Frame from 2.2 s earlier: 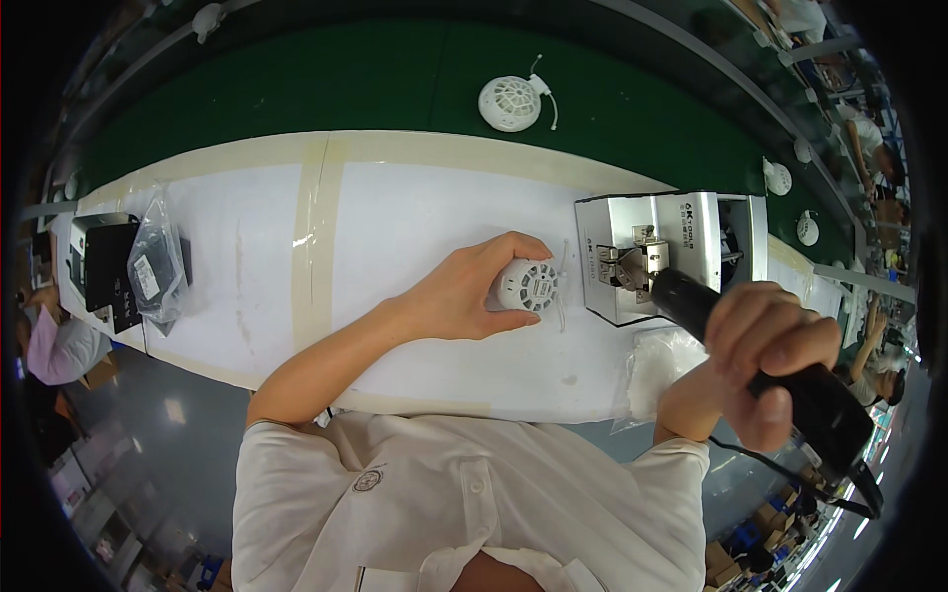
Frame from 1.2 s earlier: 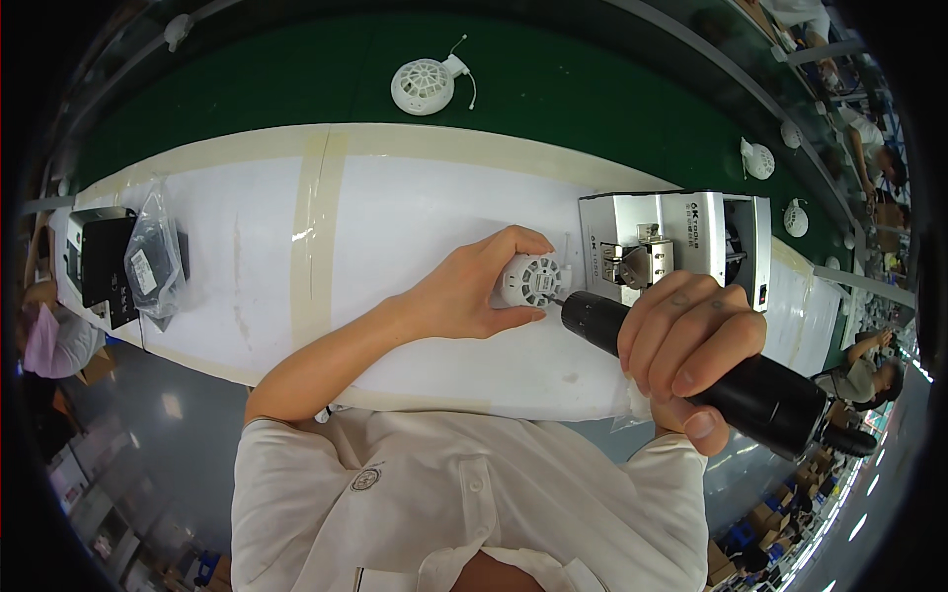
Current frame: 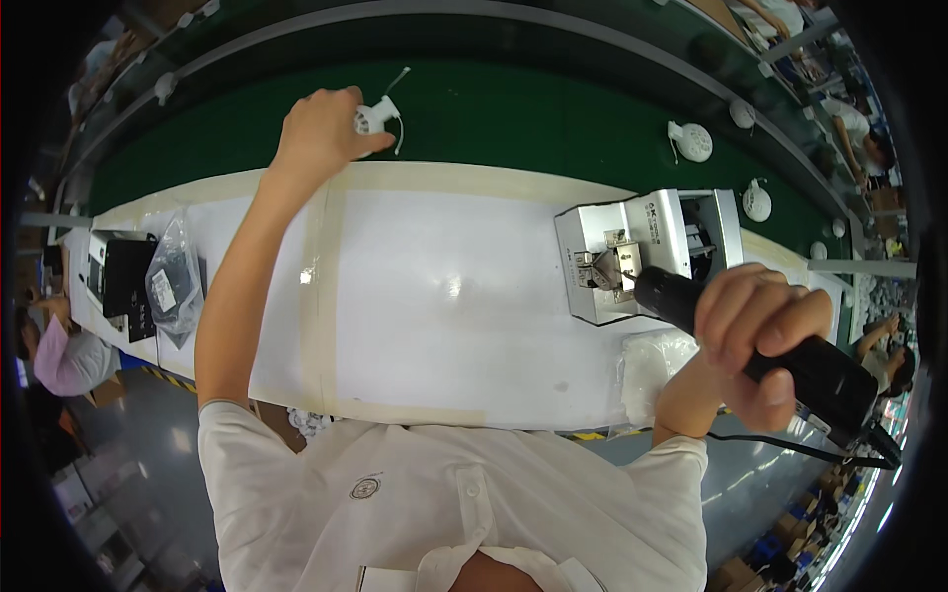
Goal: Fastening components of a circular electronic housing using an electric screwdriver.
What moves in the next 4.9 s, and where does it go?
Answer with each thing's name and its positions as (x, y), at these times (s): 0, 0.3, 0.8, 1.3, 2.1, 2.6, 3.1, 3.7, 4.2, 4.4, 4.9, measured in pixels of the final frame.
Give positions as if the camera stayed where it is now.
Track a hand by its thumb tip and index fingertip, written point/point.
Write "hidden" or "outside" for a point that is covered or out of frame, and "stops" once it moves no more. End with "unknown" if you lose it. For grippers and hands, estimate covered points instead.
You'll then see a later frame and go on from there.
black electric screwdriver: (763, 343) (721, 306) (697, 338) (666, 343) (665, 352) (736, 351) (708, 343) (682, 331) (677, 330) (670, 332) (666, 329)
round white plastic housing: (366, 120) (512, 288) (515, 302) (511, 301) (515, 301) (529, 318) (530, 314) (527, 313) (529, 311) (520, 309) (520, 309)
left hand: (379, 136)/(354, 110) (502, 321)/(528, 260) (507, 331)/(528, 276) (504, 331)/(522, 277) (510, 332)/(526, 274) (522, 342)/(556, 311) (521, 343)/(531, 308) (520, 342)/(526, 305) (518, 341)/(524, 304) stops
right hand: (761, 401)/(782, 353) (687, 318)/(700, 282) (685, 409)/(694, 365) (646, 407)/(651, 364) (637, 421)/(642, 381) (713, 417)/(728, 370) (698, 386)/(708, 343) (666, 391)/(674, 349) (649, 385)/(661, 349) (643, 390)/(651, 351) (632, 386)/(644, 352)

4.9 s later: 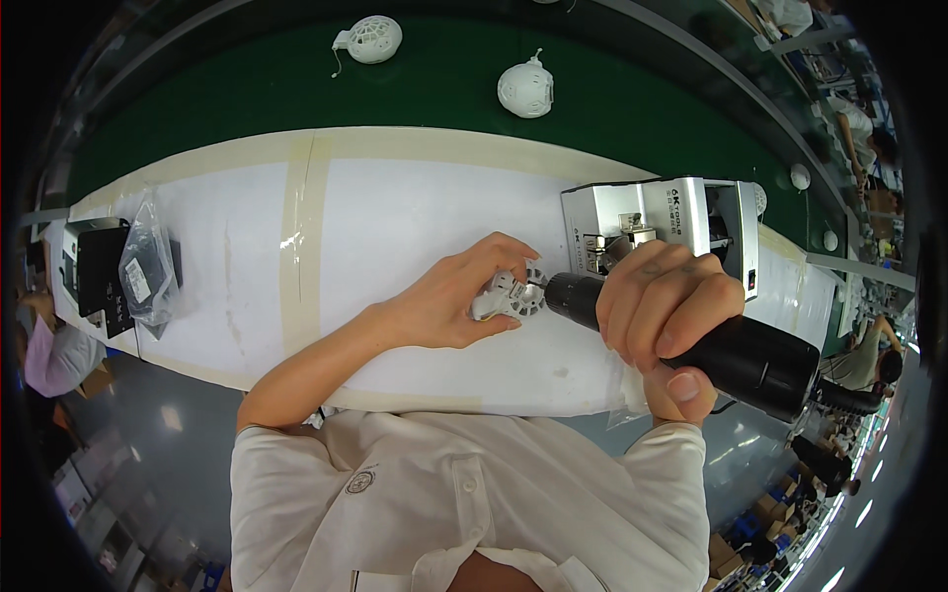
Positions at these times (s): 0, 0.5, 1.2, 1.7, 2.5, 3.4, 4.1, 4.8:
black electric screwdriver: (689, 337) (764, 337) (756, 301) (710, 323) (691, 321) (746, 301) (689, 335) (689, 343)
round white plastic housing: (524, 89) (524, 89) (517, 288) (521, 297) (515, 294) (512, 281) (510, 281) (483, 311)
left hand: (506, 321)/(518, 280) (324, 358)/(371, 304) (500, 317)/(525, 261) (507, 327)/(540, 277) (504, 322)/(537, 278) (505, 309)/(537, 262) (504, 311)/(538, 266) (474, 335)/(511, 305)
right hand: (650, 397)/(663, 360) (797, 421)/(810, 368) (722, 302)/(734, 268) (688, 374)/(699, 332) (662, 378)/(672, 334) (728, 318)/(741, 277) (673, 401)/(684, 356) (689, 413)/(693, 370)

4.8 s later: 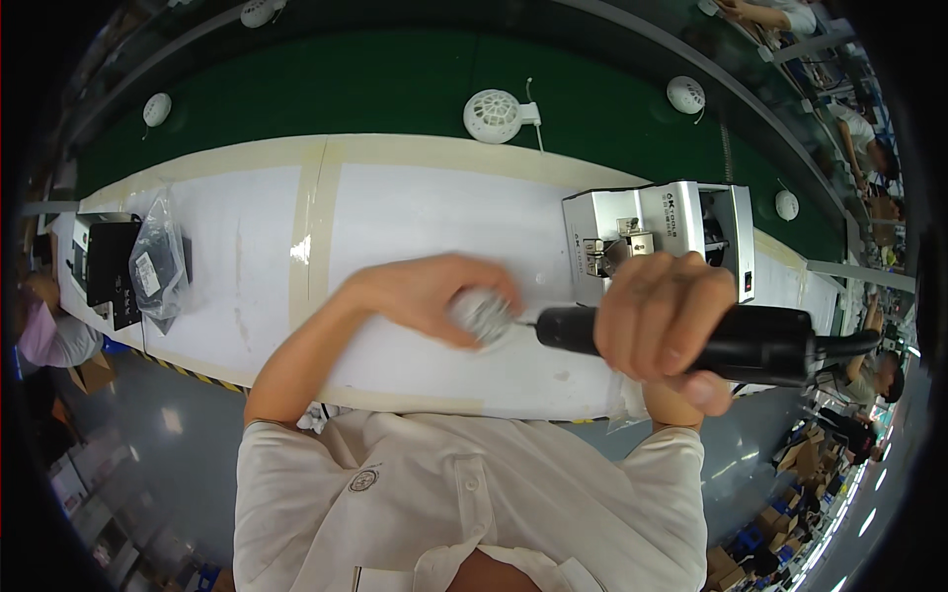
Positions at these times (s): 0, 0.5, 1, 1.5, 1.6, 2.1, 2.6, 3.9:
black electric screwdriver: (678, 337) (772, 333) (734, 286) (691, 322) (685, 320) (678, 320) (669, 331) (673, 327)
round white plastic housing: (493, 115) (452, 110) (520, 285) (508, 289) (507, 290) (504, 289) (503, 288) (507, 296)
left hand: (475, 338)/(511, 310) (449, 125)/(445, 77) (507, 316)/(539, 257) (494, 322)/(521, 267) (494, 322)/(522, 267) (493, 321)/(522, 268) (496, 323)/(525, 265) (496, 326)/(530, 275)
right hand: (680, 407)/(683, 364) (807, 391)/(814, 347) (714, 321)/(721, 280) (683, 376)/(691, 338) (679, 370)/(684, 332) (679, 368)/(684, 329) (641, 385)/(658, 353) (650, 386)/(664, 339)

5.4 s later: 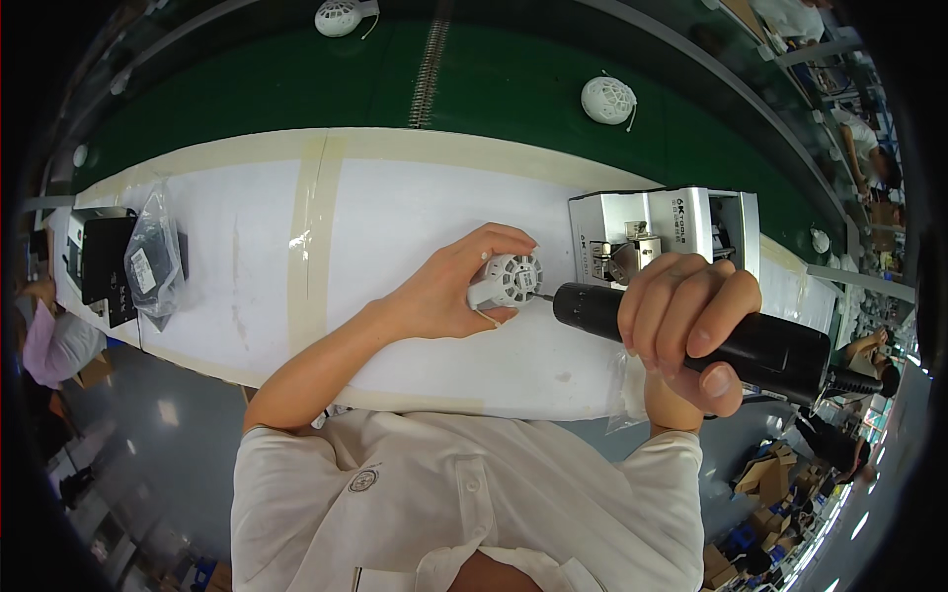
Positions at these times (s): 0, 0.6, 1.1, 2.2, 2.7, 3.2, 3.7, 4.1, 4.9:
black electric screwdriver: (696, 334) (695, 336) (673, 344) (778, 353) (753, 302) (698, 344) (682, 343) (706, 338) (700, 342)
round white plastic housing: (607, 99) (607, 99) (607, 99) (429, 38) (515, 299) (517, 287) (518, 287) (514, 286) (513, 276)
left hand: (505, 311)/(526, 255) (509, 314)/(530, 255) (501, 311)/(524, 257) (424, 53)/(442, 36) (501, 322)/(537, 274) (510, 317)/(534, 266) (514, 316)/(534, 262) (519, 310)/(538, 257) (517, 305)/(529, 250)
right hand: (706, 386)/(709, 342) (697, 393)/(701, 351) (660, 411)/(668, 367) (796, 411)/(806, 366) (737, 304)/(744, 264) (690, 412)/(700, 365) (669, 408)/(676, 364) (701, 410)/(712, 369) (698, 411)/(709, 365)

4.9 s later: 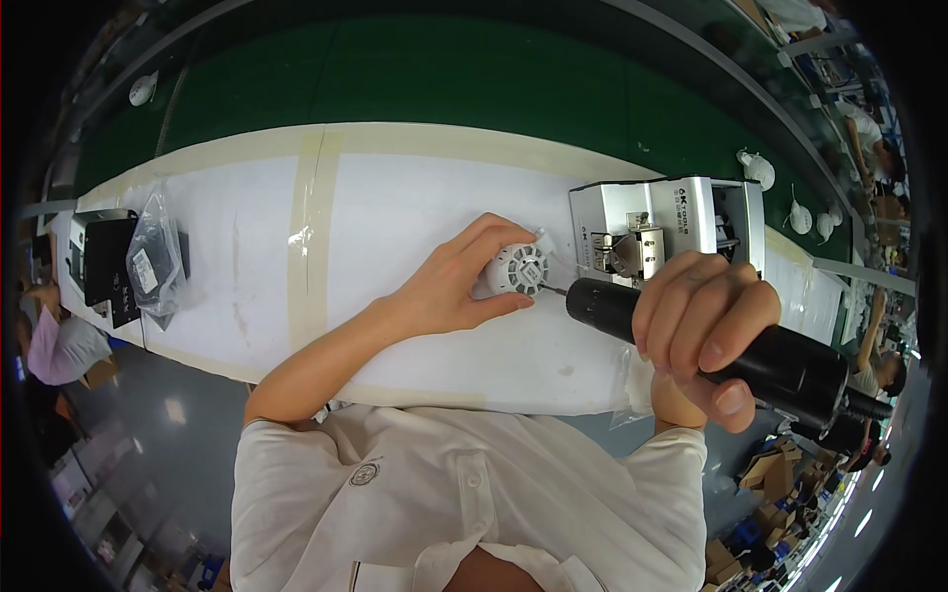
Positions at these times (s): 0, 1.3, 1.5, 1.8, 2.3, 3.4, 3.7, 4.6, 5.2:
black electric screwdriver: (711, 340) (780, 333) (806, 349) (821, 368) (812, 383) (773, 364) (755, 314) (697, 334) (768, 351)
round white plastic housing: (757, 170) (757, 170) (757, 170) (757, 170) (699, 112) (535, 295) (522, 292) stops
left hand: (523, 299)/(534, 243) (270, 413)/(311, 388) (373, 330)/(396, 306) (623, 146)/(647, 117) (675, 135)/(670, 100) (516, 307)/(538, 260) (516, 318)/(535, 266) (523, 321)/(535, 264) (526, 320)/(537, 263)
right hand: (708, 411)/(720, 364) (832, 414)/(846, 358) (845, 428)/(862, 382) (841, 441)/(861, 398) (818, 488)/(856, 456) (715, 420)/(758, 373) (743, 333)/(755, 287) (660, 388)/(688, 339) (757, 384)/(777, 342)

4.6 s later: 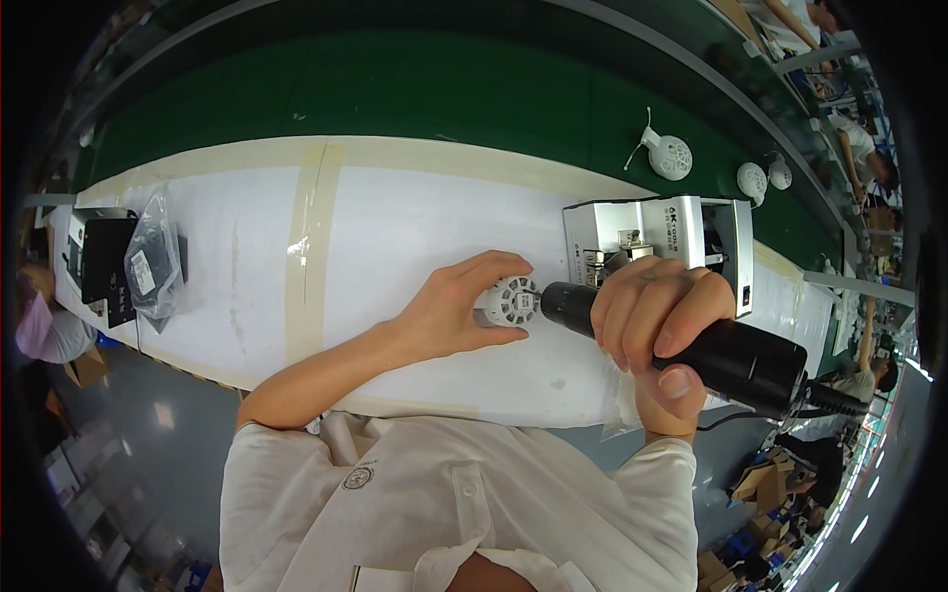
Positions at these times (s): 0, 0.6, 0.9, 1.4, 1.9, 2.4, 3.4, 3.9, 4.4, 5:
black electric screwdriver: (678, 339) (745, 353) (723, 329) (722, 380) (750, 421) (821, 423) (805, 462) (805, 457) (843, 471) (829, 483)
round white plastic housing: (511, 300) (512, 299) (522, 301) (559, 320) (596, 340) hidden hidden hidden hidden hidden
round white plastic housing: (670, 155) (670, 155) (670, 155) (670, 155) (670, 155) (670, 155) (665, 383) (685, 392) (703, 403) (722, 412)
right hand: (645, 389)/(670, 344) (735, 384)/(753, 345) (723, 354)/(730, 316) (707, 441)/(719, 396) (726, 467)/(743, 438) (823, 475)/(840, 441) (791, 497)/(806, 465) (776, 488)/(800, 464) (832, 495)/(849, 473) (808, 520)/(828, 494)

